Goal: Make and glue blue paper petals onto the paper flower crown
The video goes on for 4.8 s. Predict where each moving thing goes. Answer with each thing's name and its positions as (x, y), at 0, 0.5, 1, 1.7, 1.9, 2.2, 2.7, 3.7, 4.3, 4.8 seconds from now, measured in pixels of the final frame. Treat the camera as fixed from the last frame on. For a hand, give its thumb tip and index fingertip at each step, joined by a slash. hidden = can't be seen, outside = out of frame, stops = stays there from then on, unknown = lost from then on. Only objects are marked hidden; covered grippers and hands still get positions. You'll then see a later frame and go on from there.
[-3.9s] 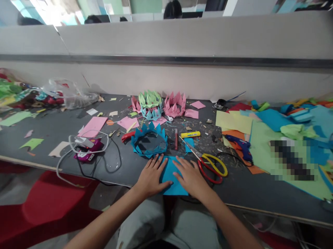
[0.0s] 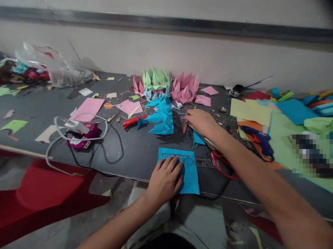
pink pen: (185, 125) (189, 105) (185, 119) (215, 156) (216, 158) (216, 160) (215, 161) (209, 171) (201, 150) (201, 151)
right hand: (189, 123)/(185, 123) (195, 112)/(191, 111) (186, 125)/(181, 126) (201, 154)/(201, 154) (201, 155)/(200, 156) (199, 156)/(199, 157) (199, 157)/(198, 158) (199, 164)/(193, 160) (191, 149)/(186, 145) (191, 149)/(187, 147)

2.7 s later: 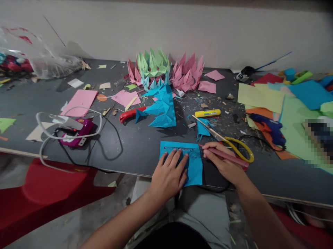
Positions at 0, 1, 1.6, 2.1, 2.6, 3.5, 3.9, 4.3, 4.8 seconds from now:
pink pen: (225, 155) (216, 166) (208, 144) (208, 144) (209, 144) (179, 138) (178, 139) (185, 138) (198, 136)
right hand: (204, 150)/(203, 150) (203, 157)/(197, 152) (196, 142)/(189, 138) (195, 141)/(190, 139) (195, 141)/(189, 138) (171, 143)/(167, 144) (170, 143)/(165, 145) (177, 143)/(173, 146) (188, 142)/(186, 146)

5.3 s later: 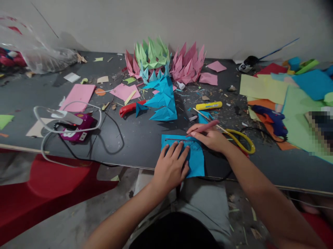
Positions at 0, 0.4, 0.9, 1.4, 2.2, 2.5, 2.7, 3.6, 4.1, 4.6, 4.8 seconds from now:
clear plastic ruler: (193, 145) (193, 146) (195, 135) (190, 151) stops
pink pen: (204, 128) (214, 151) (229, 151) (218, 162) stops
left hand: (188, 162)/(189, 148) (185, 161)/(185, 154) (191, 172)/(185, 155) (197, 178)/(187, 161) (181, 167)/(185, 156) (179, 168)/(185, 157) (178, 169)/(186, 156) (177, 168)/(185, 156) (178, 168)/(185, 156) stops
right hand: (192, 132)/(188, 134) (203, 150)/(199, 143) (212, 148)/(212, 139) (205, 158)/(202, 151) (206, 158)/(201, 156) (207, 159)/(201, 156) (209, 158)/(201, 156) (207, 157)/(201, 156) stops

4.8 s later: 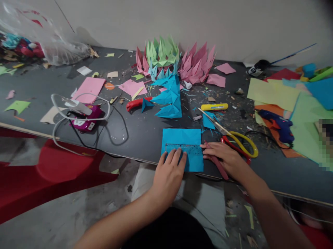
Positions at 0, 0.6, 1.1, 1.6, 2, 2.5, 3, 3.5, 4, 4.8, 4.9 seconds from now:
pink pen: (218, 164) (185, 136) (182, 139) (194, 136) (200, 134) (202, 133) (204, 132) (216, 127) (216, 158) (221, 158) (219, 157)
left hand: (180, 164)/(185, 153) (179, 164)/(186, 152) (180, 164)/(186, 153) (179, 164)/(186, 153) (179, 165)/(186, 153) (179, 165)/(186, 153) (179, 164)/(186, 153) (179, 163)/(186, 153) (185, 161)/(185, 144) (167, 150)/(167, 145) (167, 150)/(168, 142)
right hand: (207, 157)/(201, 154) (174, 140)/(170, 142) (172, 143)/(169, 144) (183, 140)/(182, 144) (189, 139)/(190, 143) (191, 138)/(193, 142) (193, 137)/(196, 141) (201, 130)/(201, 135) (203, 156)/(198, 150) (208, 154)/(204, 148) (206, 154)/(203, 149)

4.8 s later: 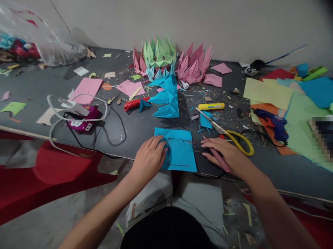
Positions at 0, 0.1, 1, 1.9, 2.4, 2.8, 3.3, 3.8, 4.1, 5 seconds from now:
pink pen: (217, 157) (216, 156) (217, 156) (217, 156) (216, 156) (216, 155) (191, 135) (183, 138) (189, 138) (204, 133)
left hand: (165, 150)/(164, 145) (165, 150)/(166, 142) (161, 153)/(171, 145) stops
right hand: (205, 153)/(201, 148) (203, 153)/(200, 148) (203, 153)/(200, 148) (203, 153)/(199, 148) (203, 153)/(199, 147) (203, 153)/(199, 148) (181, 137)/(174, 138) (175, 140)/(170, 140) (180, 139)/(177, 141) (194, 135)/(191, 139)

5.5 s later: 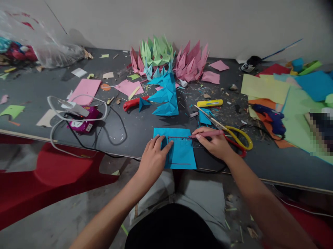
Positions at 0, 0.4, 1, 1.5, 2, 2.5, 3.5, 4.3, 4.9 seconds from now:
blue paper square: (174, 148) (174, 148) (174, 148) (170, 142) (176, 153) (176, 157) stops
clear plastic ruler: (185, 143) (185, 143) (186, 143) (198, 127) (186, 142) (186, 145) stops
pink pen: (207, 134) (206, 134) (210, 146) (226, 141) (209, 150) (209, 151) (208, 149) stops
left hand: (163, 150)/(172, 141) (163, 150)/(172, 142) (164, 149)/(170, 141) (172, 157)/(172, 150) (182, 165)/(182, 158) (185, 161)/(184, 150) stops
right hand: (197, 135)/(194, 138) (195, 136)/(192, 139) (200, 146)/(196, 139) (213, 141)/(213, 132) (198, 148)/(196, 142) (199, 150)/(195, 145) (198, 148)/(194, 144) (198, 149)/(195, 143) (198, 148)/(195, 141)

